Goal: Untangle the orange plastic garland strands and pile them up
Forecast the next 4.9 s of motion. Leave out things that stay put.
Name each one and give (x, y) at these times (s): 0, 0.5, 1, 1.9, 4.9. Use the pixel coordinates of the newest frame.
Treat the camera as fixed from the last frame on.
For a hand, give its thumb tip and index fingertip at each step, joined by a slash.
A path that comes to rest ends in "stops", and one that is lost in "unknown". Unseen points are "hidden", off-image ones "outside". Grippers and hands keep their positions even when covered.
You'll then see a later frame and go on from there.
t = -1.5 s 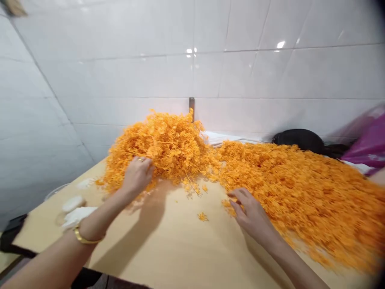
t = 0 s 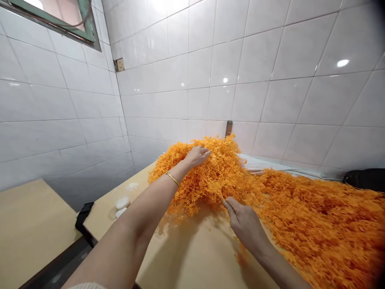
left hand: (209, 151)/(208, 156) (180, 153)/(179, 151) unknown
right hand: (225, 203)/(228, 215) (192, 170)/(192, 155) (189, 176)/(190, 162) (193, 180)/(191, 164) (205, 175)/(202, 165)

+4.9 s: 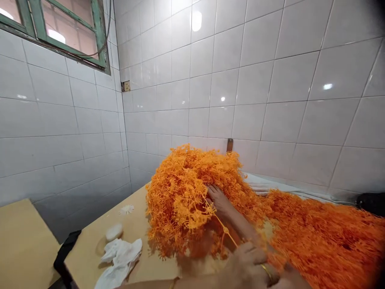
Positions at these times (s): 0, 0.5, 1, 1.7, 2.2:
orange plastic garland strand: (199, 212) (190, 197) (198, 196) (228, 211) outside
left hand: (264, 261)/(262, 271) (243, 248)/(237, 251) (230, 260)/(237, 247) (182, 189)/(178, 174) (182, 187)/(176, 171)
right hand: (208, 197)/(204, 186) (223, 185)/(216, 183) (205, 180)/(207, 192) (226, 175)/(233, 188) outside

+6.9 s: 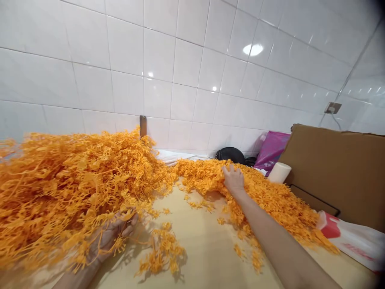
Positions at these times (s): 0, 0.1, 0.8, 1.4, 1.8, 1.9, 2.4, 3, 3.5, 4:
orange plastic garland strand: (141, 243) (141, 245) (140, 255) hidden hidden hidden (166, 283) (166, 262) (168, 261) (169, 260)
right hand: (228, 178)/(224, 169) (230, 178)/(226, 169) (172, 209)/(173, 192) (211, 244)/(209, 218) (237, 228)/(232, 213) (234, 226)/(231, 213) (205, 206)/(201, 208) (174, 216)/(172, 210) (192, 194)/(187, 195) (193, 192)/(188, 195)

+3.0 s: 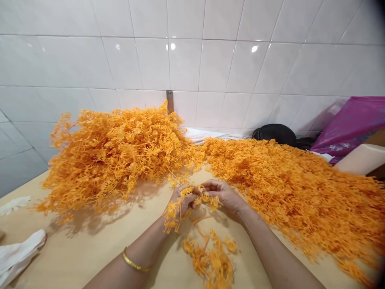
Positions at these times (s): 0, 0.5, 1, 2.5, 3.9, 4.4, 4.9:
orange plastic garland strand: (199, 233) (201, 232) (202, 232) (202, 230) (193, 245) (194, 233) (201, 235)
left hand: (199, 195)/(200, 194) (200, 192)/(198, 190) (201, 193)/(199, 192) (203, 196)/(203, 195) (200, 197)/(202, 201) (190, 189)/(189, 185) (198, 190)/(198, 190)
right hand: (206, 193)/(203, 187) (227, 174)/(221, 174) (228, 171)/(222, 174) (202, 188)/(205, 196) (212, 177)/(217, 185) (198, 193)/(198, 197) (203, 187)/(205, 191)

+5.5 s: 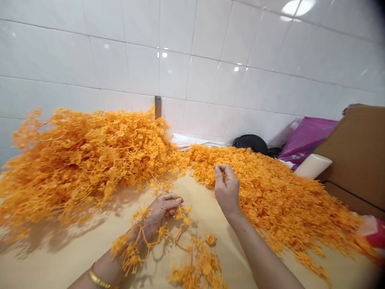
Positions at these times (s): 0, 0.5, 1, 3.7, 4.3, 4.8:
orange plastic garland strand: (173, 249) (177, 249) (176, 243) (181, 253) (178, 247) (177, 246)
left hand: (182, 201)/(181, 203) (177, 189)/(172, 198) (179, 191)/(175, 198) (186, 203)/(184, 210) (182, 195)/(180, 203) (175, 189)/(178, 196)
right hand: (220, 166)/(217, 170) (205, 178)/(202, 181) (184, 191)/(187, 191) (205, 178)/(203, 187) (184, 188)/(187, 199) unknown

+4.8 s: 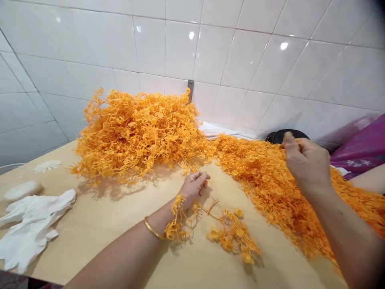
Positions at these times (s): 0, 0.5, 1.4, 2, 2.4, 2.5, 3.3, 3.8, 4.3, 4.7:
orange plastic garland strand: (208, 223) (198, 215) (206, 214) (213, 210) (210, 205) (200, 211) (201, 214) (247, 225) (229, 211) (217, 226)
left hand: (207, 174)/(209, 181) (195, 168)/(203, 172) (210, 178)/(206, 178) (204, 177)/(201, 179) (199, 177)/(201, 175) (200, 175)/(203, 174) (197, 165)/(206, 171) (195, 162)/(206, 172) (199, 172)/(200, 174) (203, 170)/(199, 174)

